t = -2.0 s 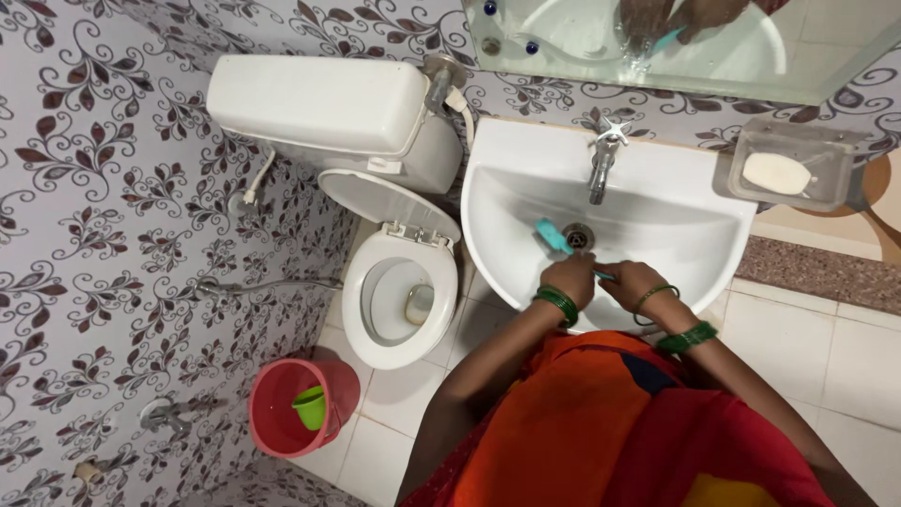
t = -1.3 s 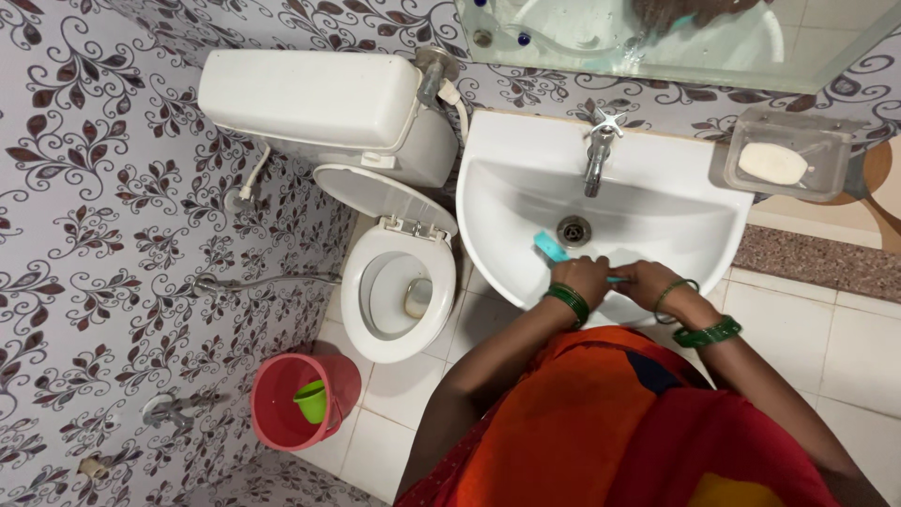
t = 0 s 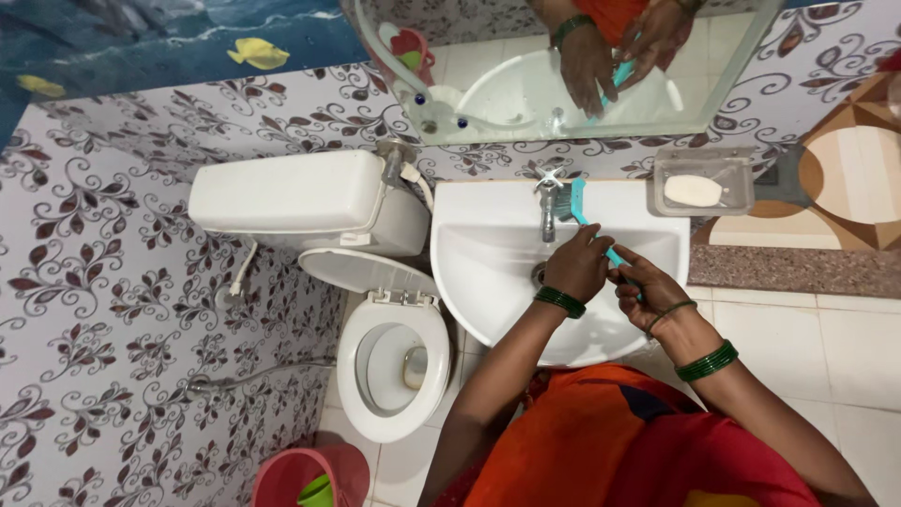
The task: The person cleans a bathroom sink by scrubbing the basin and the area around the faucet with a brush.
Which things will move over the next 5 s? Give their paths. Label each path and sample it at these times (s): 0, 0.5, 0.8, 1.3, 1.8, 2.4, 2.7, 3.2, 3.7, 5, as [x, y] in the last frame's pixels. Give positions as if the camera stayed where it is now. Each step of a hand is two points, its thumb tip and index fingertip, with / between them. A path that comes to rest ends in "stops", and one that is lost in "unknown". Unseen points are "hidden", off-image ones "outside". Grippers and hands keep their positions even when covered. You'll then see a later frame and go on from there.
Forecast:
turquoise scrub brush: [601, 238] [666, 254] [619, 240] [627, 249] [602, 264] [550, 316] [522, 263] [497, 233] [492, 232] [506, 314]
left hand: [604, 258]/[609, 241] [665, 280]/[677, 255] [625, 258]/[628, 245] [637, 264]/[640, 255] [612, 282]/[613, 275] [565, 325]/[560, 319] [534, 283]/[531, 265] [500, 252]/[502, 234] [496, 246]/[498, 232] [536, 325]/[523, 316]
right hand: [624, 264]/[613, 246] [686, 280]/[674, 265] [645, 265]/[632, 249] [663, 275]/[646, 260] [637, 295]/[621, 275] [584, 321]/[567, 317] [547, 286]/[535, 269] [519, 254]/[512, 239] [516, 255]/[512, 241] [549, 317]/[538, 315]

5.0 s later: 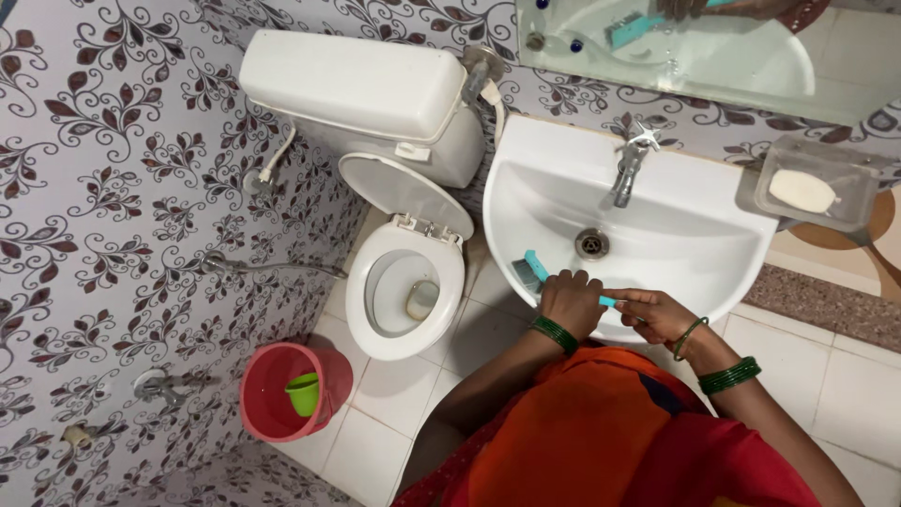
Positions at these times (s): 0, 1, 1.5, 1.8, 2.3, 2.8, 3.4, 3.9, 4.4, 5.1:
turquoise scrub brush: [572, 287] [616, 256] [636, 274] [578, 260] [647, 318] [655, 314] [615, 326] [730, 295] [724, 286] [697, 243]
left hand: [603, 308]/[591, 295] [635, 272]/[631, 262] [651, 278]/[641, 268] [606, 275]/[585, 263] [681, 347]/[672, 332] [674, 354]/[667, 316] [658, 356]/[667, 325] [672, 358]/[681, 334] [678, 352]/[683, 332] [699, 301]/[694, 265]
right hand: [619, 305]/[603, 298] [640, 273]/[631, 266] [657, 285]/[646, 272] [604, 285]/[590, 266] [683, 329]/[670, 319] [683, 332]/[672, 321] [659, 349]/[650, 348] [753, 335]/[742, 317] [741, 326]/[736, 305] [708, 299]/[708, 267]

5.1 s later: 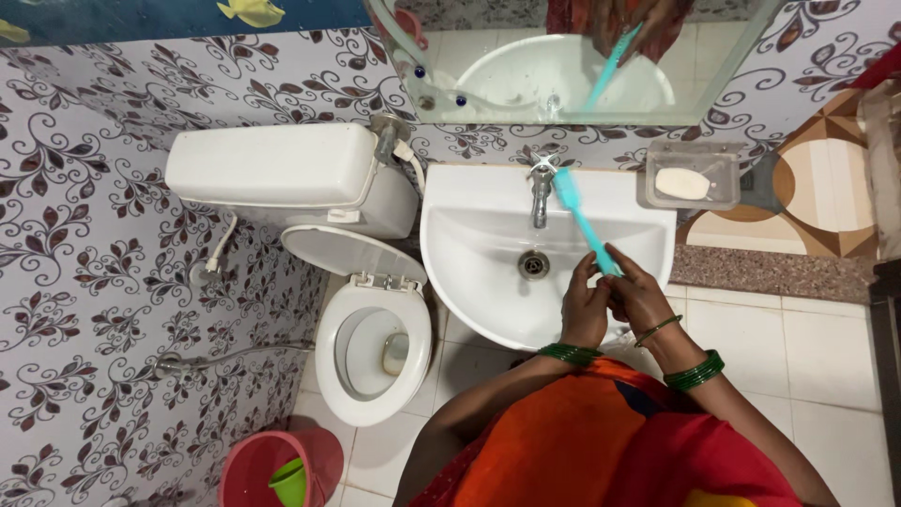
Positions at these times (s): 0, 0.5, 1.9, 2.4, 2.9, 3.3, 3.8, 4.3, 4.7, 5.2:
turquoise scrub brush: [588, 232] [621, 229] [649, 299] [552, 322] [531, 279] [520, 271] [465, 221] [478, 207] [447, 206] [504, 215]
left hand: [604, 283]/[593, 252] [627, 285]/[619, 259] [664, 328]/[649, 301] [571, 329]/[552, 317] [548, 291]/[545, 285] [532, 286]/[532, 280] [502, 266]/[478, 243] [502, 259]/[484, 235] [479, 248]/[463, 229] [532, 272]/[513, 243]
right hand: [610, 279]/[606, 250] [631, 287]/[635, 257] [679, 344]/[668, 314] [586, 337]/[570, 322] [546, 287]/[541, 276] [526, 286]/[526, 269] [487, 257]/[484, 230] [493, 251]/[499, 222] [469, 243]/[468, 217] [524, 262]/[524, 237]

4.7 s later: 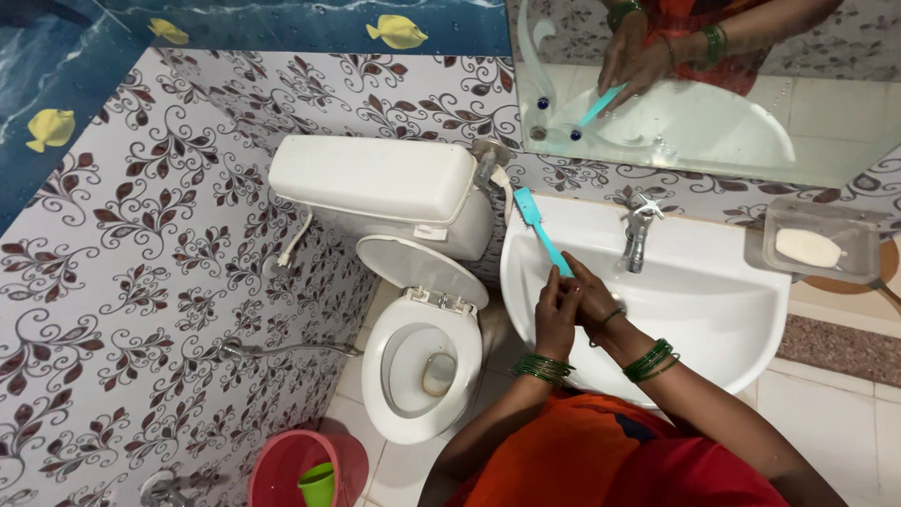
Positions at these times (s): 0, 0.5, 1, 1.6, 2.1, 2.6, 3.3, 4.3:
turquoise scrub brush: [545, 241] [603, 258] [648, 295] [729, 301] [688, 270] [769, 298] [726, 295] [724, 325]
left hand: [578, 288]/[557, 266] [632, 320]/[610, 287] [704, 358]/[651, 318] [780, 382]/[724, 328] [726, 330]/[685, 292] [799, 383]/[759, 331] [741, 364]/[713, 325] [742, 376]/[714, 334]
right hand: [565, 281]/[563, 254] [620, 309]/[620, 283] [682, 349]/[673, 321] [758, 360]/[747, 334] [713, 315]/[703, 290] [779, 359]/[782, 335] [736, 359]/[741, 323] [737, 382]/[735, 351]

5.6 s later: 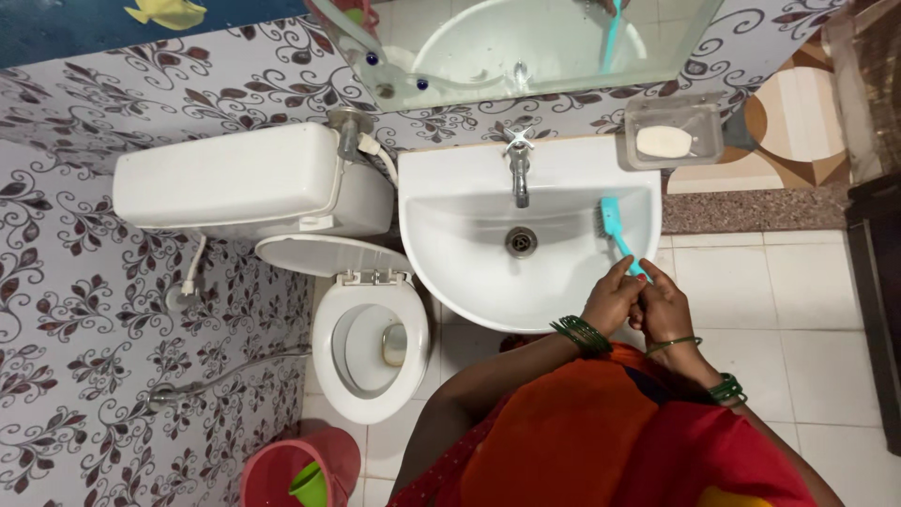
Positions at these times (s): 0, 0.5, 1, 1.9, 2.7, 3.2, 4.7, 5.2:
turquoise scrub brush: [624, 249] [539, 255] [581, 284] [513, 292] [594, 263] [523, 276] [512, 223] [609, 243]
left hand: [641, 280]/[632, 259] [560, 268]/[547, 257] [610, 291]/[609, 281] [542, 299]/[539, 287] [594, 293]/[595, 274] [553, 287]/[554, 279] [552, 270]/[542, 242] [640, 298]/[633, 263]
right hand: [644, 282]/[639, 263] [560, 264]/[549, 255] [609, 289]/[593, 290] [554, 296]/[536, 290] [594, 285]/[605, 265] [552, 287]/[542, 289] [548, 267]/[539, 241] [639, 286]/[631, 263]

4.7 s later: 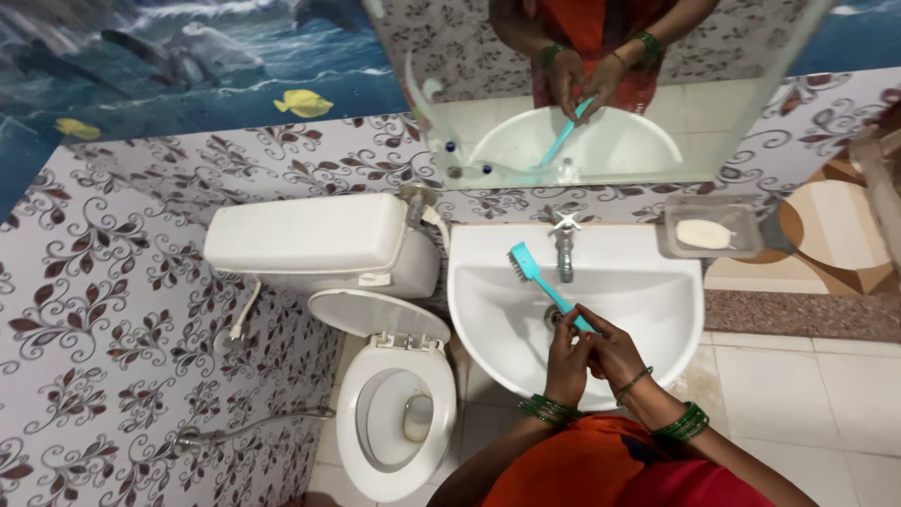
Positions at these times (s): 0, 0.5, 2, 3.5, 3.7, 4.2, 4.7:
turquoise scrub brush: [550, 290] [644, 313] [658, 281] [612, 282] [651, 285] [693, 295] [640, 284]
left hand: [590, 335]/[579, 310] [679, 366]/[669, 333] [684, 335]/[674, 302] [635, 331]/[624, 300] [676, 338]/[667, 307] [722, 352]/[716, 317] [668, 331]/[659, 301]
right hand: [586, 332]/[576, 308] [676, 355]/[666, 333] [680, 321]/[675, 299] [632, 327]/[629, 299] [672, 331]/[671, 306] [715, 345]/[715, 318] [666, 331]/[666, 301]

